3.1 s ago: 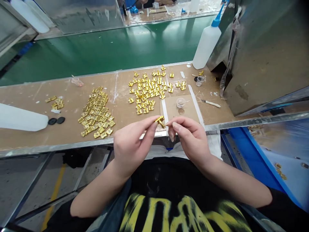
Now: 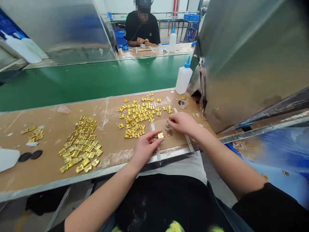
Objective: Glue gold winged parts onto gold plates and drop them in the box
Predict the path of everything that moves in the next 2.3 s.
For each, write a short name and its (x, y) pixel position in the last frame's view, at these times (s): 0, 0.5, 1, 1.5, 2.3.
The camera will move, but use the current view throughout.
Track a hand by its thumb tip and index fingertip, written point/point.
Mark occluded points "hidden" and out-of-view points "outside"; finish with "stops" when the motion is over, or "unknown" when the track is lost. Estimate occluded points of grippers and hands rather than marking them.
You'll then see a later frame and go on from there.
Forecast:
thin glue applicator stick: (168, 121) (169, 133) stops
right hand: (168, 121)/(174, 126) (172, 125)/(177, 134) (168, 128)/(174, 137) (171, 127)/(176, 135) (171, 124)/(177, 134)

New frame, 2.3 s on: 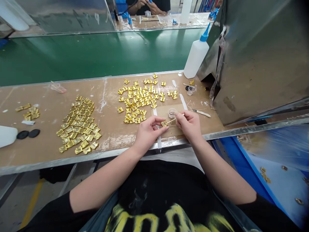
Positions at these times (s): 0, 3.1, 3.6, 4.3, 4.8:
gold square plate: (164, 124) (172, 123) (188, 140) (167, 137) (165, 136)
gold winged part: hidden outside (210, 151) (176, 146) (175, 139)
thin glue applicator stick: (171, 121) (176, 112) stops
left hand: (169, 128)/(165, 122) (182, 129)/(169, 117) (184, 148)/(197, 132) (166, 147)/(171, 129) (167, 142)/(168, 128)
right hand: (176, 111)/(181, 122) outside (224, 154)/(209, 157) (179, 153)/(179, 155) (175, 144)/(177, 146)

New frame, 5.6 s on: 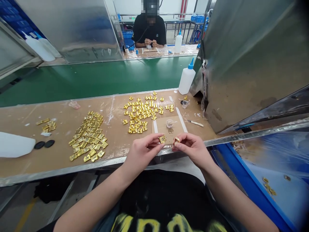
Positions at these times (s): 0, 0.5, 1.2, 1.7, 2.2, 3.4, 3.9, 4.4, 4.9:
gold square plate: (163, 139) (167, 143) (169, 144) (170, 144) (168, 144) (163, 148) (168, 140) (166, 142) (170, 145)
gold winged part: (177, 140) (171, 147) (170, 146) (171, 146) (170, 145) (163, 147) (169, 139) (167, 143) (171, 144)
left hand: (164, 145)/(164, 136) (166, 149)/(169, 140) (167, 151)/(171, 141) (165, 152)/(172, 142) (164, 151)/(170, 141) (165, 149)/(162, 143) (164, 148)/(156, 135) (162, 147)/(163, 136) (166, 144)/(166, 142)
right hand: (175, 144)/(177, 143) (172, 152)/(169, 153) (171, 148)/(169, 152) (171, 148)/(169, 155) (171, 146)/(167, 154) (165, 154)/(163, 145) (170, 140)/(166, 140) (166, 143)/(161, 144) (170, 145)/(167, 150)

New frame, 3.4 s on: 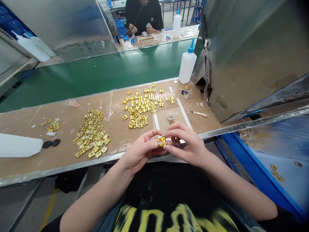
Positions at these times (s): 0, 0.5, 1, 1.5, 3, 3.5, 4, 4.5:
gold square plate: (162, 142) (167, 133) (164, 136) (169, 138) (166, 145) (145, 131) (124, 125) (122, 131)
gold winged part: (162, 140) (168, 132) (165, 136) (170, 137) (166, 143) (145, 131) (124, 125) (122, 130)
left hand: (165, 142)/(163, 136) (164, 141)/(153, 129) (162, 140)/(161, 129) (165, 138)/(165, 136) (164, 145)/(169, 139) (142, 135)/(145, 131) (122, 126)/(126, 123) (114, 132)/(113, 131)
right hand: (166, 147)/(163, 138) (170, 132)/(166, 133) (166, 137)/(161, 137) (170, 138)/(167, 143) (169, 150)/(166, 147) (172, 199)/(167, 181) (175, 220)/(179, 210) unknown

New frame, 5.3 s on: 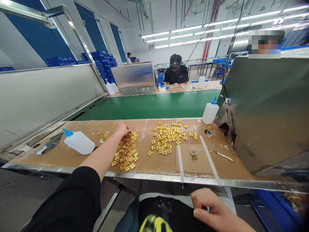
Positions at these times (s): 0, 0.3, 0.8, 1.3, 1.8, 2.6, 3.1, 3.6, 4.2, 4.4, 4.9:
thin glue applicator stick: (197, 150) (197, 150) (195, 150) (194, 149) (195, 154) (191, 156) (192, 150) (194, 156) stops
gold square plate: hidden (132, 126) (183, 158) (184, 154) (186, 156) stops
left hand: (131, 129)/(129, 128) (138, 124)/(134, 126) (187, 159)/(187, 158) (189, 157)/(188, 150) (191, 160)/(189, 155) stops
right hand: (194, 216)/(203, 217) (203, 172)/(211, 185) (195, 148)/(199, 155) (196, 146)/(202, 152) (199, 151)/(203, 161) (194, 153)/(200, 162) (193, 147)/(200, 155) (199, 150)/(205, 162) (194, 152)/(202, 163) stops

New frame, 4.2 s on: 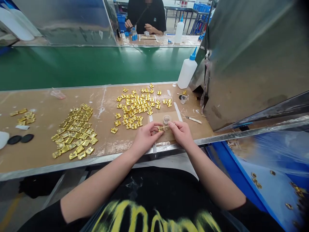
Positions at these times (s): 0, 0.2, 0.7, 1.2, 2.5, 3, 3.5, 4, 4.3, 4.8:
thin glue applicator stick: (167, 126) (166, 126) (166, 127) (166, 126) hidden hidden (170, 119) stops
gold square plate: (161, 128) (160, 128) (160, 128) (161, 129) hidden hidden hidden (157, 129) (151, 133) (153, 136)
gold winged part: hidden hidden hidden hidden hidden hidden (285, 124) (216, 125) (184, 122) (180, 122)
right hand: (169, 123)/(175, 132) (169, 123)/(176, 132) (169, 124)/(176, 132) (168, 123)/(175, 132) (266, 85)/(261, 89) (249, 86)/(248, 85) (298, 114)/(280, 123) (231, 124)/(214, 125) (198, 126)/(182, 119) (194, 128)/(174, 120)

